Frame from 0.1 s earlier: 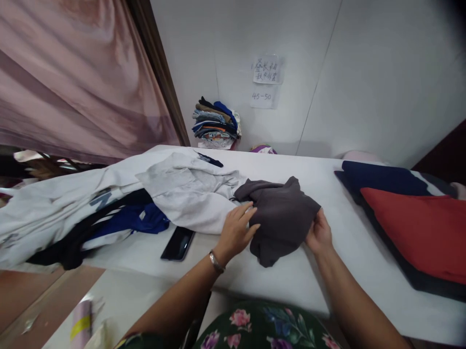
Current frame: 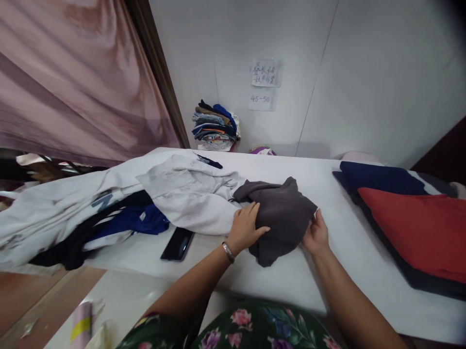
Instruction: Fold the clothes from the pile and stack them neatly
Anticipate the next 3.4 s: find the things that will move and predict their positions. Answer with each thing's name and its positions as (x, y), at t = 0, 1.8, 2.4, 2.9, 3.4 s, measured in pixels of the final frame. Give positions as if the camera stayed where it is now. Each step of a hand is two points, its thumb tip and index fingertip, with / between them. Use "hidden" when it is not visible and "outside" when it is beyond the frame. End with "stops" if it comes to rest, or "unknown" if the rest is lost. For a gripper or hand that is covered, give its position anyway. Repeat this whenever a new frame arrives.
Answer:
white hoodie with dark gray sleeves and hood: (226, 200) hidden (282, 232) (275, 228) (284, 232)

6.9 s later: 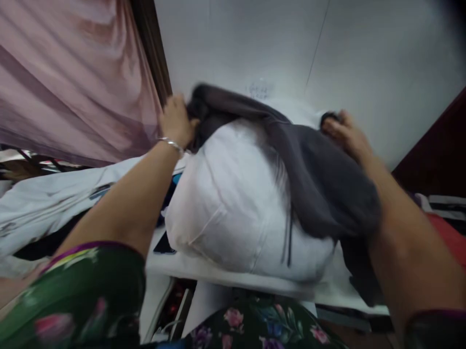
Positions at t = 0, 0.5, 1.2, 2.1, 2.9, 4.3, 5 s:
white hoodie with dark gray sleeves and hood: (255, 189) (255, 224) (255, 221) (256, 214) (260, 211) (276, 233) hidden
left hand: (195, 120)/(178, 100) (239, 223)/(239, 216) (238, 223)/(238, 216) (287, 292)/(289, 264) (268, 225)/(270, 226) (220, 211)/(214, 211) unknown
right hand: (337, 129)/(348, 114) (298, 211)/(298, 200) (297, 149)/(299, 148) (331, 247)/(336, 235) (332, 258)/(327, 251) (304, 244)/(300, 232) (260, 228)/(259, 215)

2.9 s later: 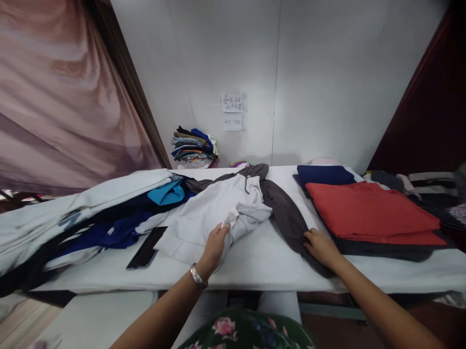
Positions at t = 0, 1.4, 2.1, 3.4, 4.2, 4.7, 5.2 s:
white hoodie with dark gray sleeves and hood: (229, 211) (254, 231) hidden (255, 220) (258, 220) (249, 216) (238, 224)
left hand: (230, 223)/(235, 224) (196, 218)/(192, 219) unknown
right hand: (305, 245)/(301, 240) (279, 237)/(277, 226) (233, 228)/(234, 216) (212, 235)/(212, 222) (211, 234)/(210, 222) (209, 233)/(209, 222) (233, 239)/(232, 227)

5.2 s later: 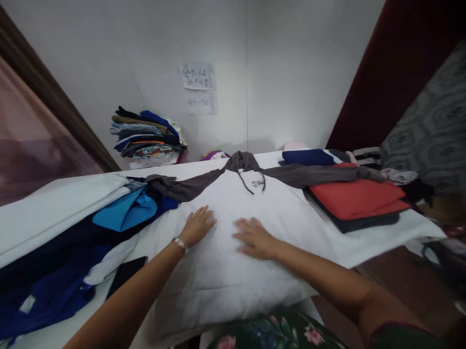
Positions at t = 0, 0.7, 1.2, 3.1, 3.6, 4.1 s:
white hoodie with dark gray sleeves and hood: (240, 228) (252, 231) (252, 236) (245, 223) (246, 225) (247, 229)
left hand: (213, 221)/(212, 213) (176, 288)/(164, 277) (162, 299)/(158, 282) (222, 275)/(219, 255) (220, 270)/(218, 253) (253, 227)/(265, 235)
right hand: (242, 249)/(235, 234) (338, 270)/(334, 251) (342, 274)/(336, 258) (354, 164)/(352, 171) unknown

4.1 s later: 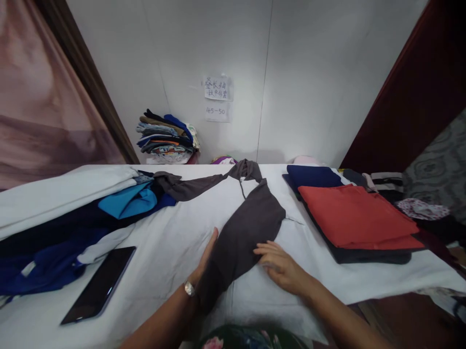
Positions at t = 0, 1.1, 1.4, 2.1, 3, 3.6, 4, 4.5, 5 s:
white hoodie with dark gray sleeves and hood: (232, 238) (235, 238) (227, 236) (221, 237) (218, 237) (212, 244) (213, 242) (214, 237) (220, 230)
left hand: (236, 237)/(249, 248) (229, 119)/(237, 119) (210, 113)/(221, 114) (202, 171)/(198, 171) (225, 244)/(233, 226) (230, 282)/(233, 250) (221, 274)/(231, 253) (245, 277)/(245, 252) (245, 284)/(248, 254)
right hand: (265, 266)/(256, 267) (288, 279)/(283, 257) (240, 276)/(225, 265) (267, 254)/(263, 243) (266, 298)/(262, 275) (260, 323)/(255, 293) (264, 330)/(255, 319) (244, 258)/(243, 242) (254, 185)/(257, 183)

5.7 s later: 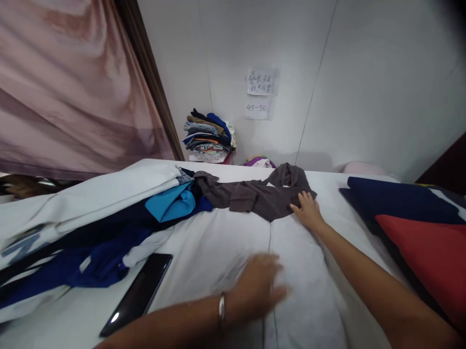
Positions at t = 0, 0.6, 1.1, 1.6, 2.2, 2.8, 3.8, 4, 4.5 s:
white hoodie with dark gray sleeves and hood: (258, 247) (258, 246) (267, 262) (261, 260) (260, 260) (259, 246) (260, 252) (260, 253) (261, 276)
left hand: (286, 289)/(288, 267) (239, 184)/(240, 186) (272, 296)/(286, 316) (280, 306)/(276, 266) (308, 321)/(305, 306) (270, 213)/(268, 214) (295, 248)/(289, 228) (295, 246)/(289, 227) outside

